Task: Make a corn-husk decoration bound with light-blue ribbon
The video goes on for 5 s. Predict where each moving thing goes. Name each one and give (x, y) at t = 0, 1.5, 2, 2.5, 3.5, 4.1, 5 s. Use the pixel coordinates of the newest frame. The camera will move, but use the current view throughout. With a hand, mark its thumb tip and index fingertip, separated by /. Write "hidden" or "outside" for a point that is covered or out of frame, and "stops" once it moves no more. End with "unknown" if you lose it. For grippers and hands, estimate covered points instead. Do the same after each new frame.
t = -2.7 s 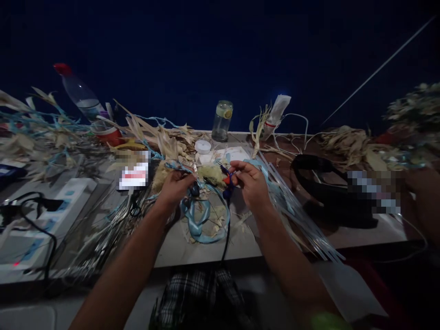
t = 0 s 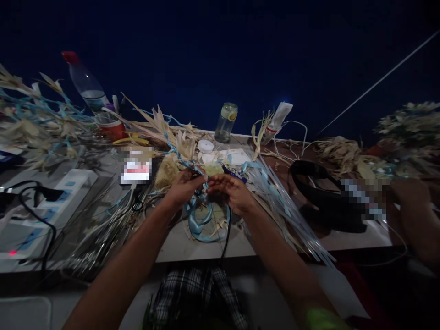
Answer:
corn-husk flower sprig with light-blue wrapped stem: (186, 158) (192, 155) (188, 156) (201, 155) stops
right hand: (216, 186)/(214, 180) (210, 192)/(209, 191) (208, 187)/(209, 194) (208, 192)/(217, 192) (210, 196)/(215, 194) (207, 198)/(214, 193) (209, 190)/(211, 190)

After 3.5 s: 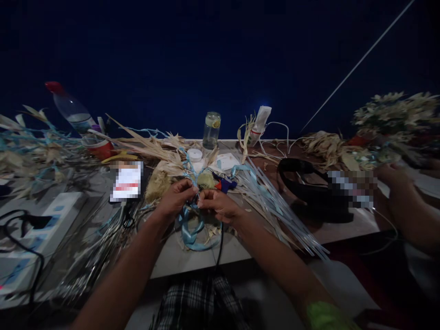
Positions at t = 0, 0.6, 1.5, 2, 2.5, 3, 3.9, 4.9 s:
right hand: (197, 205)/(203, 202) (195, 207)/(203, 202) (197, 199)/(200, 198) (197, 199)/(195, 206) (204, 189)/(197, 196) (198, 204)/(205, 201) (198, 205)/(205, 203) (202, 198)/(196, 201)

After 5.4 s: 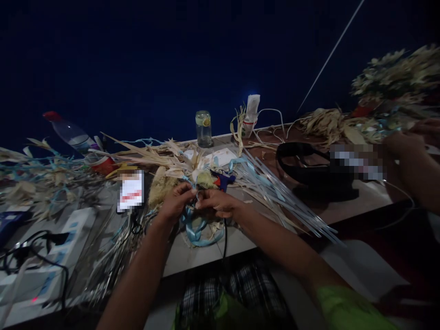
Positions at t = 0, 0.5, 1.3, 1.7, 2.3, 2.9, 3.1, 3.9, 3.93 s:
left hand: (197, 191)/(194, 192) (194, 188)/(192, 184) (190, 185)/(191, 185) (187, 181)/(188, 180) (191, 186)/(190, 185) (189, 185)/(189, 185) (197, 190)/(197, 190) (194, 186)/(193, 182) (194, 186)/(193, 182)
right hand: (195, 208)/(203, 201) (194, 207)/(204, 202) (194, 207)/(202, 202) (193, 208)/(201, 203) (193, 211)/(203, 206) (201, 192)/(198, 182) unknown

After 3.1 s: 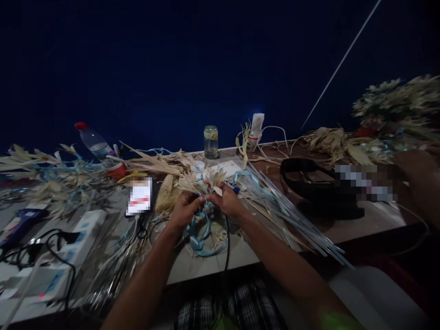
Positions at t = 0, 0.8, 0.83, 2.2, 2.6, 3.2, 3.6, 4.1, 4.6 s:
corn-husk flower sprig with light-blue wrapped stem: (203, 184) (204, 182) (204, 182) (208, 182) (211, 183) (213, 184) (216, 182) (221, 172) (195, 166)
left hand: (204, 198)/(203, 198) (201, 195)/(200, 191) (201, 194)/(200, 190) (207, 199)/(206, 197) (207, 199)/(203, 194) (207, 199)/(206, 194) (203, 194)/(202, 191) (222, 218)/(228, 213) (206, 207)/(210, 204)

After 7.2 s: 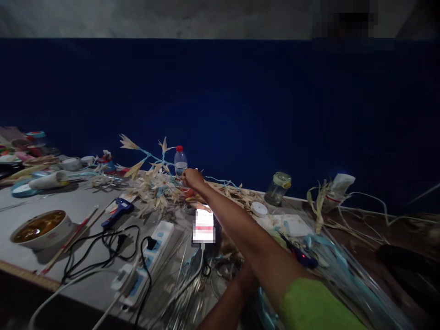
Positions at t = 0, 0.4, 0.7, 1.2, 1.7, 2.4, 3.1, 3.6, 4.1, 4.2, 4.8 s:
right hand: (182, 178)/(182, 180) (189, 177)/(187, 173) (220, 180)/(220, 179) (308, 226)/(308, 227) (289, 245)/(289, 250) (287, 245)/(284, 237) (282, 249)/(280, 245) (282, 255)/(278, 247) (284, 248)/(281, 239) (286, 250)/(281, 239) (302, 250)/(293, 247)

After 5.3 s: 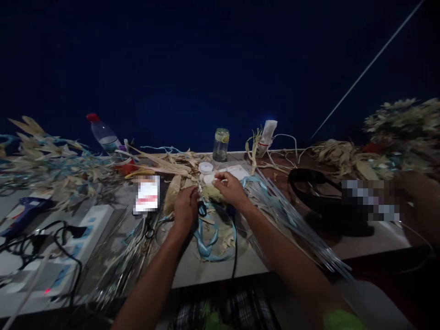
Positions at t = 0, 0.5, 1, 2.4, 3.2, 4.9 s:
bunch of long dried corn husks: (168, 165) (162, 165) (192, 144) (198, 185) (197, 183) hidden
single pale corn-husk strip: hidden hidden hidden hidden (229, 191) (230, 175)
left hand: (195, 193)/(199, 187) (192, 195)/(192, 185) (186, 187)/(182, 180) (199, 187)/(202, 189) (200, 186)/(203, 190) unknown
right hand: (214, 181)/(215, 177) (179, 174)/(178, 171) (197, 158)/(195, 155) (222, 178)/(213, 193) (228, 178)/(224, 196) (224, 184)/(219, 177)

